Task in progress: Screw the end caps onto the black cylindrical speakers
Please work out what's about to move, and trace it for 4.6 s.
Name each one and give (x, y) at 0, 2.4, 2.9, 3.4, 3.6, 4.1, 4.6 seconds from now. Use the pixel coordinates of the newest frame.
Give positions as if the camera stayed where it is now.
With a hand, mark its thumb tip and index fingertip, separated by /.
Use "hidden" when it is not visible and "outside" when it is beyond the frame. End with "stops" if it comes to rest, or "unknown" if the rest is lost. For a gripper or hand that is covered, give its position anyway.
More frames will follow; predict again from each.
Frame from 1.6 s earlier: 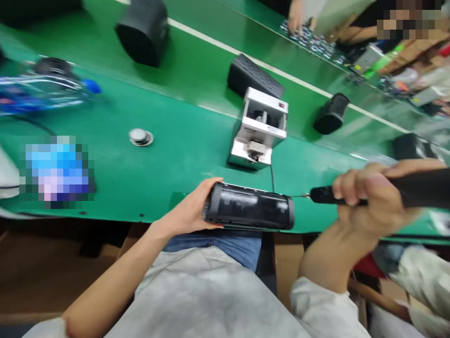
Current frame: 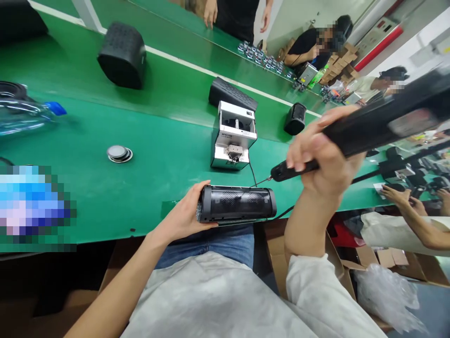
black electric screwdriver: (362, 130) (224, 255) (217, 258) (282, 165) (288, 156) (308, 144) (346, 122)
black cylindrical speaker: (237, 204) (231, 207) (229, 208) (237, 217) (238, 217) (237, 211) (237, 204)
left hand: (216, 221)/(211, 182) (223, 222)/(213, 178) (222, 222)/(213, 180) (209, 225)/(214, 207) (204, 224)/(214, 217) (210, 223)/(212, 194) (215, 222)/(210, 181)
right hand: (303, 135)/(319, 123) (183, 237)/(199, 234) (170, 248)/(189, 235) unknown

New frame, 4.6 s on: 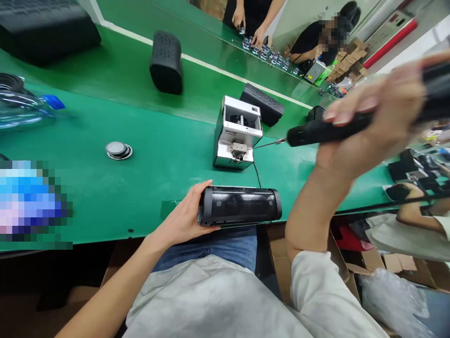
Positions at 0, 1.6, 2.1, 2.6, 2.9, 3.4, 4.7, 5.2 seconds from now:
black electric screwdriver: (376, 115) hidden (324, 223) hidden (409, 80) (341, 61) (302, 96) hidden
black cylindrical speaker: (240, 206) (241, 207) (228, 206) (238, 206) stops

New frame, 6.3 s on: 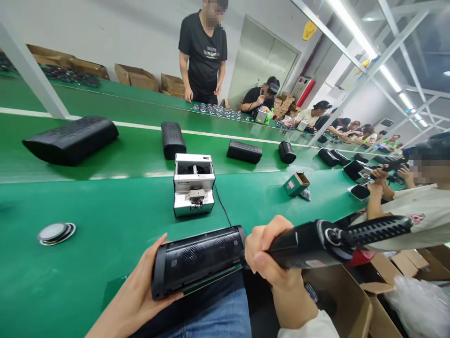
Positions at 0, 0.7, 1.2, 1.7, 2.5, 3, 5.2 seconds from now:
black electric screwdriver: (299, 246) (273, 173) (223, 131) (326, 225) (310, 233) (305, 234) (285, 226)
black cylindrical speaker: (200, 260) (206, 255) (204, 257) (203, 254) (202, 259) (200, 258) (236, 149)
black cylindrical speaker: (173, 139) (173, 139) (173, 139) (173, 139) (173, 139) (173, 139) (208, 143)
left hand: (176, 279)/(165, 236) (184, 286)/(168, 234) (183, 286)/(169, 233) (185, 285)/(166, 231) (178, 281)/(166, 234) (172, 279)/(163, 236) (205, 142)/(201, 147)
right hand: (248, 265)/(264, 250) (249, 156)/(268, 160) (198, 133)/(205, 141) (280, 174)/(290, 162) (266, 228)/(278, 230) (271, 235)/(282, 234) (283, 215)/(280, 217)

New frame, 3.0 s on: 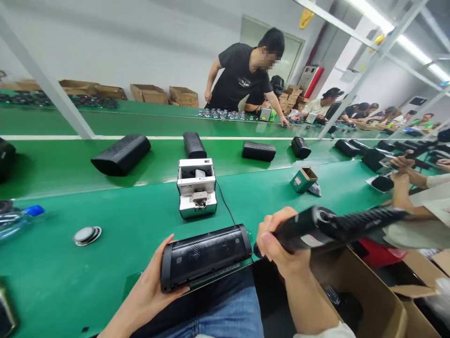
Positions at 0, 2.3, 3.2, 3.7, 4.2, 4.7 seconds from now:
black electric screwdriver: (295, 232) (292, 225) hidden hidden (272, 168) (250, 138)
black cylindrical speaker: (206, 256) (238, 150) stops
black cylindrical speaker: (194, 146) (212, 146) (204, 215) (211, 247) (202, 260) (204, 260)
left hand: (182, 276)/(172, 236) (209, 146)/(206, 152) (185, 242)/(183, 193) (199, 274)/(207, 232) (184, 274)/(189, 245) (186, 282)/(188, 266)
right hand: (261, 233)/(272, 232) (289, 213)/(287, 215) unknown

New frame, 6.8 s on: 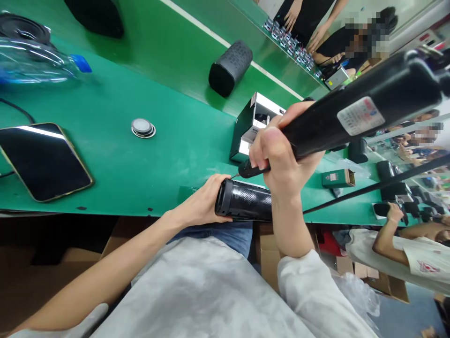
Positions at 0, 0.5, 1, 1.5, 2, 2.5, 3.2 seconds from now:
black electric screwdriver: (337, 117) (328, 119) (415, 112) (378, 109) (381, 153) (343, 164) (385, 153)
right hand: (262, 129)/(270, 128) (269, 137)/(266, 132) (384, 85)/(370, 96) (350, 85)/(354, 88) (376, 113)/(394, 114) (309, 152)/(320, 155) (293, 162)/(327, 120)

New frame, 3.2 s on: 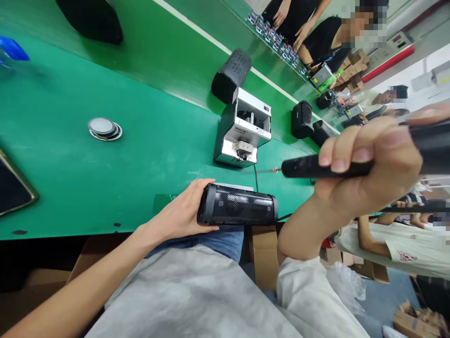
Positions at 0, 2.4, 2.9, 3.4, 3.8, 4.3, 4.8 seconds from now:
black electric screwdriver: (373, 158) (351, 171) (337, 182) (346, 138) (353, 99) (391, 176) (411, 194)
right hand: (263, 172)/(305, 117) (335, 159)/(364, 153) (307, 173)/(321, 183) unknown

